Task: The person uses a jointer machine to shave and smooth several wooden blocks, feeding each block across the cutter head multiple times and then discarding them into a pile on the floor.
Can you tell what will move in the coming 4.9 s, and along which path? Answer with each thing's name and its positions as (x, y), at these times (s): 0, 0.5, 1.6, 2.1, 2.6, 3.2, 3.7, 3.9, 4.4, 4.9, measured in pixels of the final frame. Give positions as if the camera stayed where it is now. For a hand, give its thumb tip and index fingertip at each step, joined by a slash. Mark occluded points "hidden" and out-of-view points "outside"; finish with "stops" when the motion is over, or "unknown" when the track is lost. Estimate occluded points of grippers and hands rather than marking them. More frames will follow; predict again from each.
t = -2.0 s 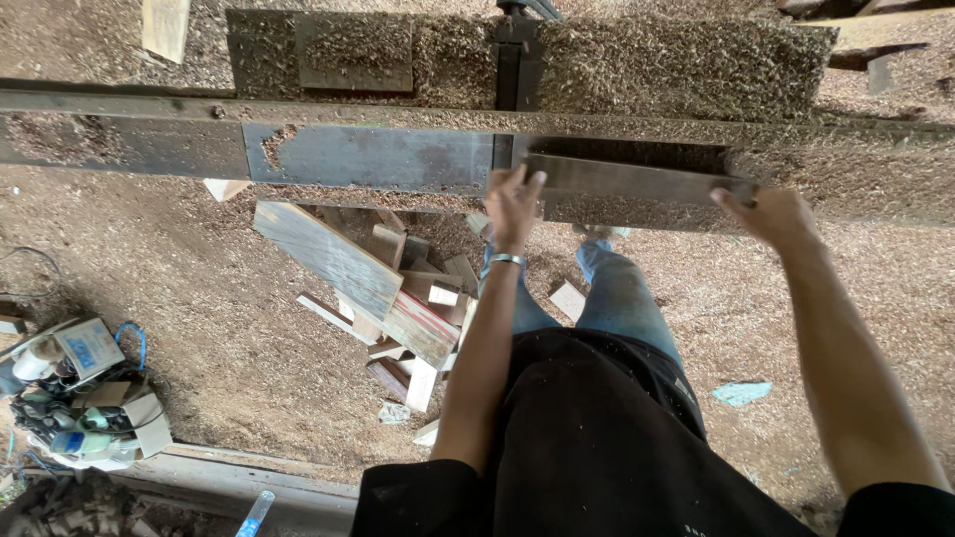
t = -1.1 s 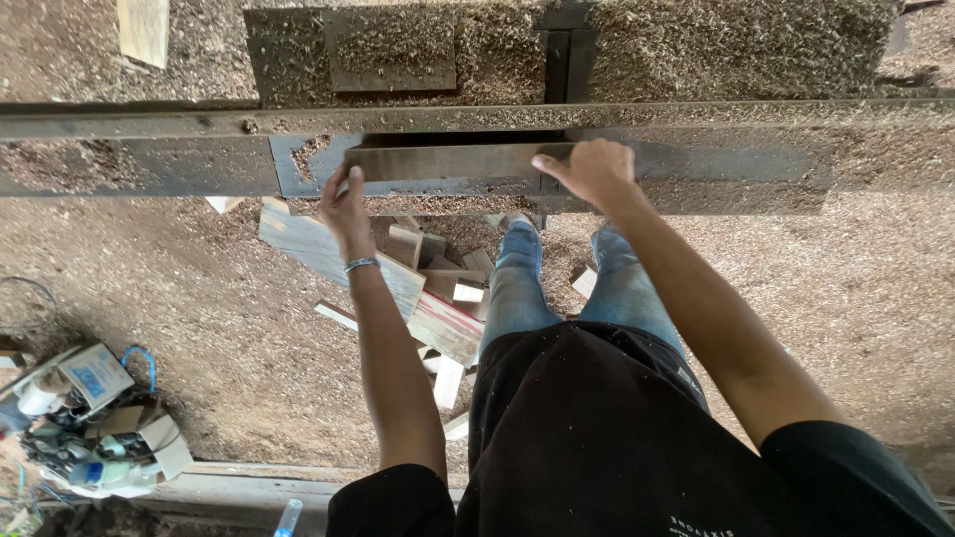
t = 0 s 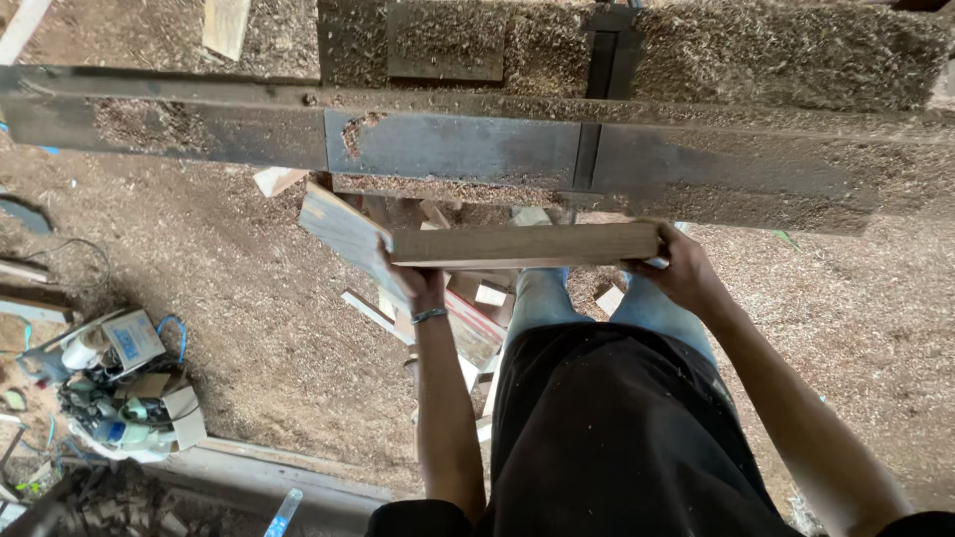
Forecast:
reddish-brown wooden block: (525, 245) (753, 193) (657, 170) (472, 177) (557, 182) (730, 183) (631, 180) (571, 176) (479, 186) (773, 178)
left hand: (372, 247)/(399, 224) (598, 157)/(638, 161) (642, 194)/(637, 155) (450, 199)/(440, 163) (516, 198)/(517, 163) (688, 205)/(674, 161) (570, 210)/(558, 171) (507, 206)/(496, 170) (435, 204)/(416, 171) (749, 202)/(748, 155)
right hand: (621, 271)/(631, 224) (828, 218)/(867, 180) (686, 196)/(710, 159) (537, 199)/(517, 155) (622, 201)/(609, 171) (773, 196)/(778, 171) (662, 203)/(678, 166) (604, 195)/(621, 156) (531, 198)/(522, 174) (800, 198)/(805, 172)

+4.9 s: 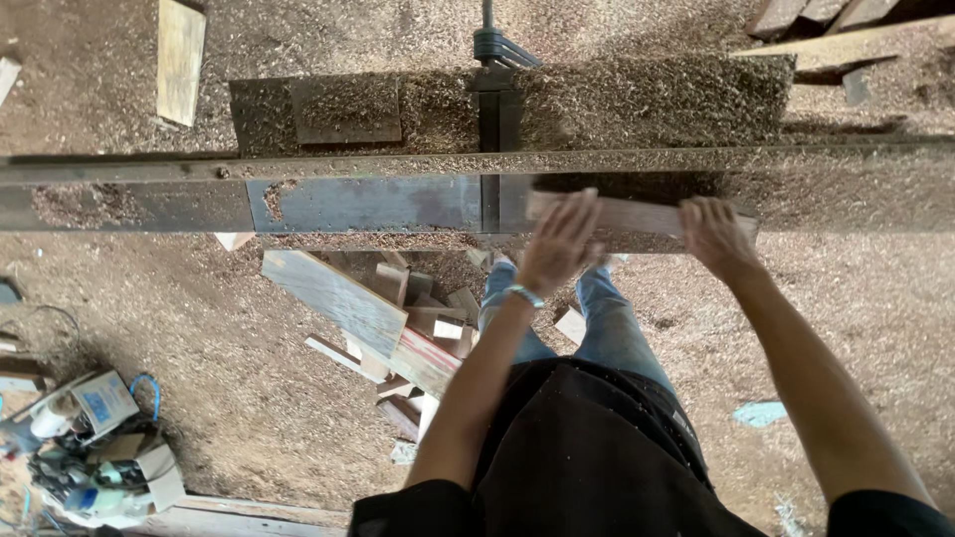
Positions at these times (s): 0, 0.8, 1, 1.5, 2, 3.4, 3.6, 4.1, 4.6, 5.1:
reddish-brown wooden block: (642, 215) (426, 219) (373, 214) (388, 237) (520, 274) (533, 204) (483, 202) (399, 210) (314, 225) (363, 221)
left hand: (604, 243)/(598, 197) (402, 233)/(385, 194) (343, 224)/(328, 188) (351, 254)/(346, 226) (484, 283)/(481, 262) (519, 217)/(474, 191) (467, 218)/(426, 191) (381, 223)/(343, 199) (273, 222)/(238, 213) (320, 232)/(267, 223)
right hand: (683, 230)/(684, 205) (485, 220)/(474, 198) (430, 217)/(414, 192) (449, 244)/(427, 229) (571, 300)/(568, 268) (595, 210)/(638, 224) (552, 211)/(599, 223) (465, 216)/(509, 227) (381, 239)/(419, 246) (431, 240)/(471, 227)

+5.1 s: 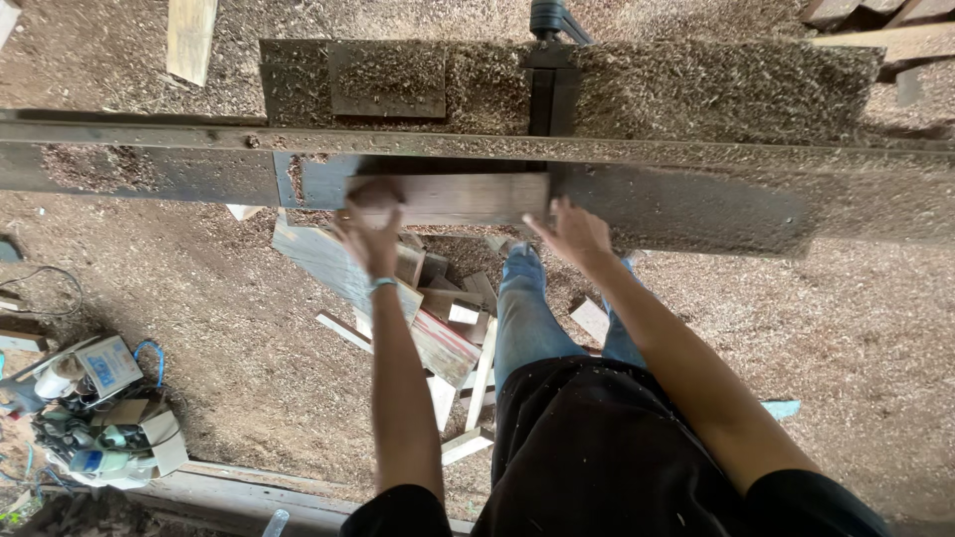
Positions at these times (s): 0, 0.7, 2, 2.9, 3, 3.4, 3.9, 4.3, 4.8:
reddish-brown wooden block: (448, 198) (706, 197) (556, 188) (399, 198) (397, 197) (514, 195) (752, 200) (655, 196) (614, 196)
left hand: (400, 208)/(344, 195) (691, 212)/(643, 173) (513, 207)/(485, 175) (331, 202)/(292, 197) (334, 202)/(307, 202) (436, 212)/(425, 215) (681, 227)/(673, 192) (643, 214)/(599, 174) (583, 220)/(550, 183)
right hand: (523, 223)/(558, 211) (772, 207)/(809, 227) (624, 200)/(674, 220) (461, 206)/(506, 214) (462, 207)/(506, 214) (580, 205)/(630, 220) (811, 220)/(856, 225) (725, 219)/(774, 231) (682, 218)/(732, 229)

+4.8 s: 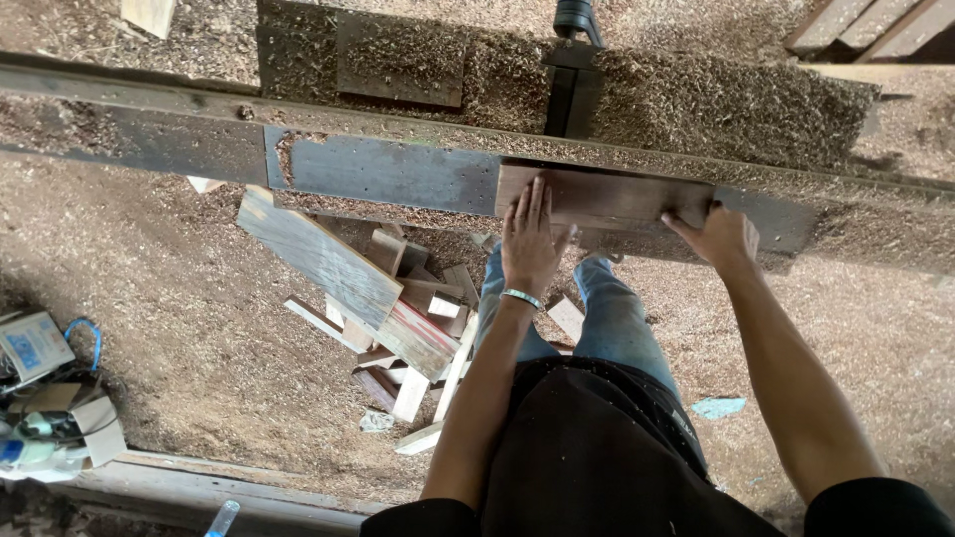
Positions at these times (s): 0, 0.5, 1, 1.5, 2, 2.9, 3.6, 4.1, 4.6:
reddish-brown wooden block: (603, 200) (532, 191) (449, 178) (380, 179) (455, 250) (529, 253) (518, 159) (493, 112) (484, 104)
left hand: (573, 224)/(543, 183) (496, 215)/(470, 178) (411, 196)/(385, 163) (285, 165)/(276, 157) (317, 187)/(349, 170) (392, 197)/(408, 167) (422, 243)/(420, 218) (448, 318)/(458, 296) (454, 321)/(467, 303)
right hand: (665, 226)/(710, 240) (599, 216)/(645, 231) (518, 203)/(563, 217) (441, 225)/(417, 163) (545, 273)/(525, 240) (588, 283)/(582, 240) (588, 225)/(561, 201) (493, 132)/(474, 102) (458, 120)/(464, 99)

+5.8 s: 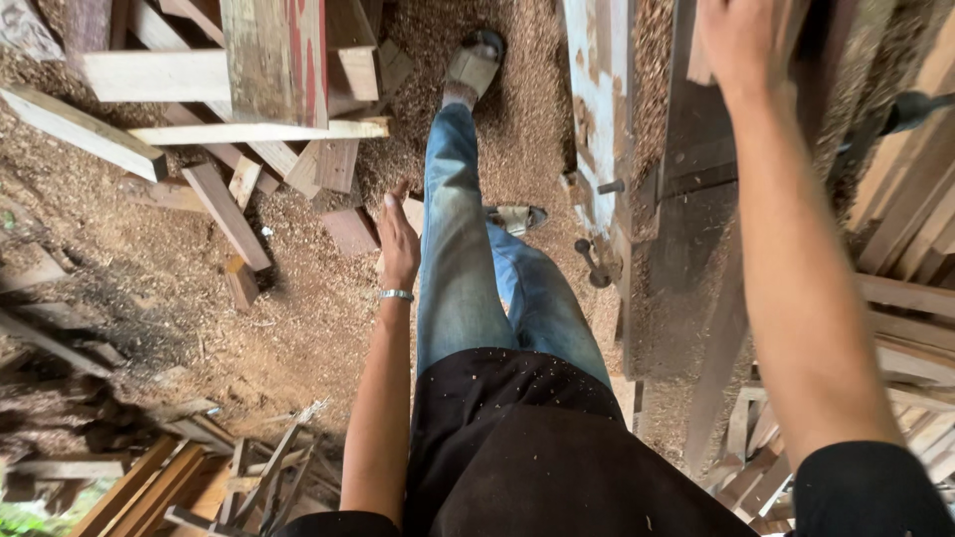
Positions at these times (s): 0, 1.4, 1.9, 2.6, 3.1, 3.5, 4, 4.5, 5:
reddish-brown wooden block: (739, 30) (727, 298) (718, 341) (709, 366) (703, 352) (725, 318) (736, 298) (764, 248) (800, 187)
left hand: (385, 192)/(404, 176) (719, 232)/(688, 197) (734, 346)/(716, 290) (721, 404)/(713, 390) (694, 361)/(737, 335) (721, 330)/(767, 299) (740, 308)/(778, 269) (779, 246)/(816, 194) (816, 165)/(857, 105)
right hand: (728, 16)/outside (749, 435)/(712, 376) (686, 398)/(662, 378) (680, 385)/(660, 390) (693, 376)/(669, 393) (698, 351)/(675, 375) (706, 336)/(689, 354) (729, 291)/(709, 318) (752, 248)/(726, 293)

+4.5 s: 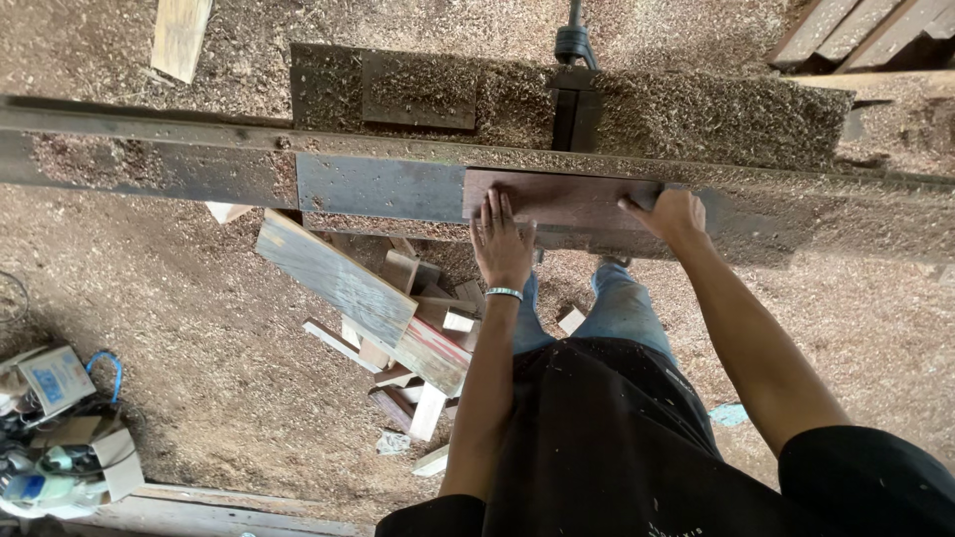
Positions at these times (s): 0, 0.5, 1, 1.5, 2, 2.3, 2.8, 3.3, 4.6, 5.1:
reddish-brown wooden block: (563, 201) (499, 198) (408, 203) (548, 202) (696, 230) (649, 216) (622, 211) (595, 209) (478, 192) (340, 188)
left hand: (532, 219)/(501, 193) (464, 214)/(439, 188) (348, 197)/(314, 189) (488, 218)/(465, 198) (693, 260)/(660, 215) (641, 244)/(605, 205) (605, 239)/(576, 203) (565, 235)/(546, 201) (432, 215)/(429, 184) (295, 185)/(271, 163)
right hand: (623, 210)/(664, 219) (560, 211)/(606, 227) (475, 217)/(508, 229) (624, 216)/(644, 237) (744, 243)/(785, 253) (696, 238)/(757, 224) (678, 231)/(742, 216) (653, 230)/(702, 238) (545, 212)/(591, 221) (422, 212)/(459, 222)

